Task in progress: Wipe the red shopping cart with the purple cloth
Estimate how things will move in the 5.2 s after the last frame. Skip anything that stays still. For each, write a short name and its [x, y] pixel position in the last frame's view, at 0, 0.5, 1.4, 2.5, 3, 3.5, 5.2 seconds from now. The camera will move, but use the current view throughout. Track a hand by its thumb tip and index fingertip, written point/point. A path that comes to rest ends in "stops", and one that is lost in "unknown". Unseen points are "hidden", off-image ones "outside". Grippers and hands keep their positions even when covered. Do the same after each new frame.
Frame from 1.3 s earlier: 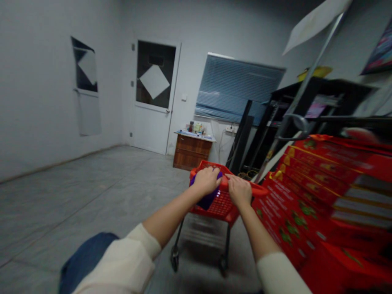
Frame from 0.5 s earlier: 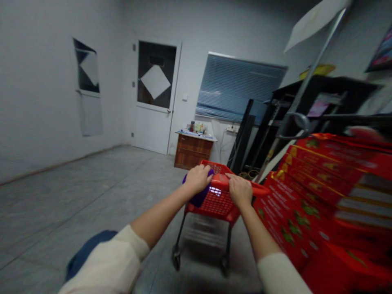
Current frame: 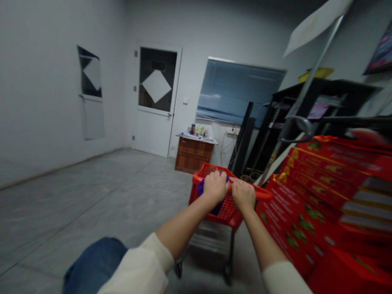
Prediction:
purple cloth: [213, 194] [194, 187] [208, 193] [207, 190] [204, 190] [204, 190] [201, 190]
left hand: [228, 182]/[223, 178] [209, 177]/[206, 174] [221, 180]/[218, 177] [221, 181]/[219, 177] [217, 179]/[215, 175] [217, 179]/[216, 175] [212, 178]/[213, 174]
right hand: [234, 183]/[229, 178] [230, 182]/[226, 177] [228, 181]/[225, 177] [239, 189]/[235, 188] [240, 190]/[236, 189] [239, 190]/[236, 189] [233, 187]/[236, 179]

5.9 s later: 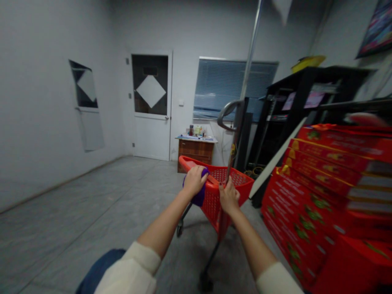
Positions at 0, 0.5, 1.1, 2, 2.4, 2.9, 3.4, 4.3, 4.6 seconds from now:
red shopping cart: [220, 198] [225, 201] [226, 201] [228, 201] [228, 203] [226, 204] [225, 206] [222, 206] [222, 209]
purple cloth: [197, 188] [197, 192] [195, 193] [191, 190] [190, 188] [192, 188] [189, 187] [189, 152] [189, 152]
left hand: [207, 175]/[207, 172] [207, 177]/[206, 174] [208, 183]/[207, 177] [199, 180]/[199, 173] [197, 183]/[199, 175] [200, 189]/[202, 181] [199, 190]/[204, 184] [194, 161]/[201, 161] [195, 162]/[203, 160]
right hand: [222, 184]/[229, 177] [222, 189]/[223, 180] [214, 193]/[217, 183] [211, 192]/[209, 182] [215, 195]/[212, 184] [215, 203]/[208, 186] [212, 206]/[206, 187] [196, 191]/[190, 172] [196, 185]/[190, 171]

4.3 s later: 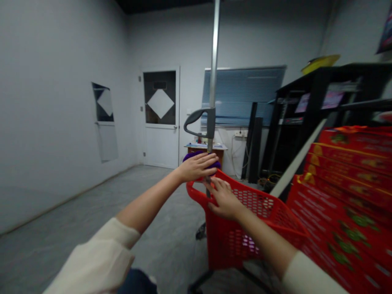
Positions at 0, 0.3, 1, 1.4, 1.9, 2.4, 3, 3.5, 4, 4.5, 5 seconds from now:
purple cloth: [202, 162] [202, 161] [202, 151] [201, 145] [201, 151] [200, 146] [199, 143] [198, 133] [197, 127] [200, 125] [194, 123]
left hand: [207, 172]/[215, 171] [209, 172]/[217, 170] [212, 162]/[218, 158] [211, 154]/[218, 150] [208, 162]/[215, 159] [207, 156]/[215, 153] [209, 148]/[216, 143] [210, 139]/[217, 134] [212, 128]/[217, 121] [214, 127]/[220, 122] [208, 121]/[213, 114]
right hand: [211, 203]/[203, 182] [210, 197]/[203, 182] [214, 195]/[203, 179] [216, 189]/[204, 176] [214, 189]/[201, 176] [215, 192]/[202, 180] [213, 181]/[201, 172] [212, 169]/[200, 159] [212, 162]/[200, 153] [212, 158]/[201, 148] [213, 156]/[201, 146]

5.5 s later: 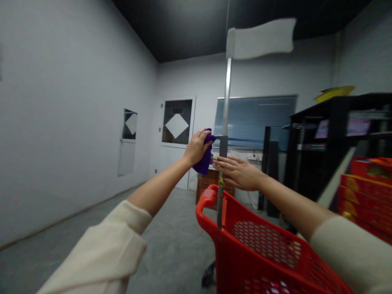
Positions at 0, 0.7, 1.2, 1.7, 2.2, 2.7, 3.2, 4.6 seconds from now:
purple cloth: [203, 152] [210, 149] [213, 152] [214, 163] [215, 168] [215, 174] [216, 178] [215, 192]
left hand: [211, 142]/[211, 134] [225, 151]/[230, 145] [226, 160]/[232, 155] [226, 174]/[233, 171] [226, 179]/[234, 175] [226, 187]/[234, 184] [227, 193]/[235, 189] [225, 208]/[233, 205]
right hand: [225, 178]/[212, 166] [221, 183]/[211, 169] [223, 192]/[212, 179] [225, 204]/[214, 188] [226, 210]/[215, 193] [227, 217]/[215, 201] [227, 228]/[214, 210] [228, 243]/[215, 224]

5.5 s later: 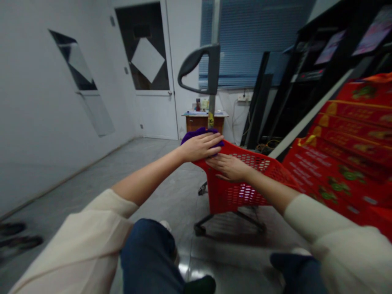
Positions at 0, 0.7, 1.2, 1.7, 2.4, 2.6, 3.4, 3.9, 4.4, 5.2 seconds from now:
red shopping cart: [236, 176] [237, 178] [237, 178] [238, 177] [238, 175] [236, 174] [232, 172] stops
purple cloth: [202, 140] [201, 153] [203, 161] [212, 174] [221, 178] [220, 179] [222, 182] [217, 178] [223, 182] [216, 179]
left hand: [212, 152]/[218, 149] [211, 163]/[218, 161] [218, 171]/[223, 166] [226, 172]/[228, 167] [233, 172]/[234, 165] [229, 170]/[229, 165] [232, 173]/[231, 167] [230, 170]/[229, 165] [234, 173]/[233, 168] [226, 169]/[224, 165]
right hand: [216, 176]/[205, 162] [223, 182]/[213, 170] [232, 189]/[224, 175] [237, 185]/[234, 170] [236, 184]/[237, 169] [233, 185]/[234, 169] [238, 186]/[238, 172] [241, 187]/[239, 173] [248, 189]/[247, 176] [244, 188]/[243, 178]

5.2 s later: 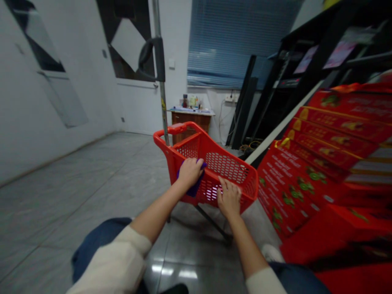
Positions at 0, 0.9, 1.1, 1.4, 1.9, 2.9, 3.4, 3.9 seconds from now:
purple cloth: [192, 178] [203, 188] [194, 179] [205, 188] [205, 189] [199, 185] [195, 181] [197, 183]
left hand: [203, 168]/[202, 164] [214, 177]/[212, 172] [204, 168]/[202, 165] [216, 178]/[214, 173] [216, 179]/[213, 174] [210, 176]/[209, 171] stops

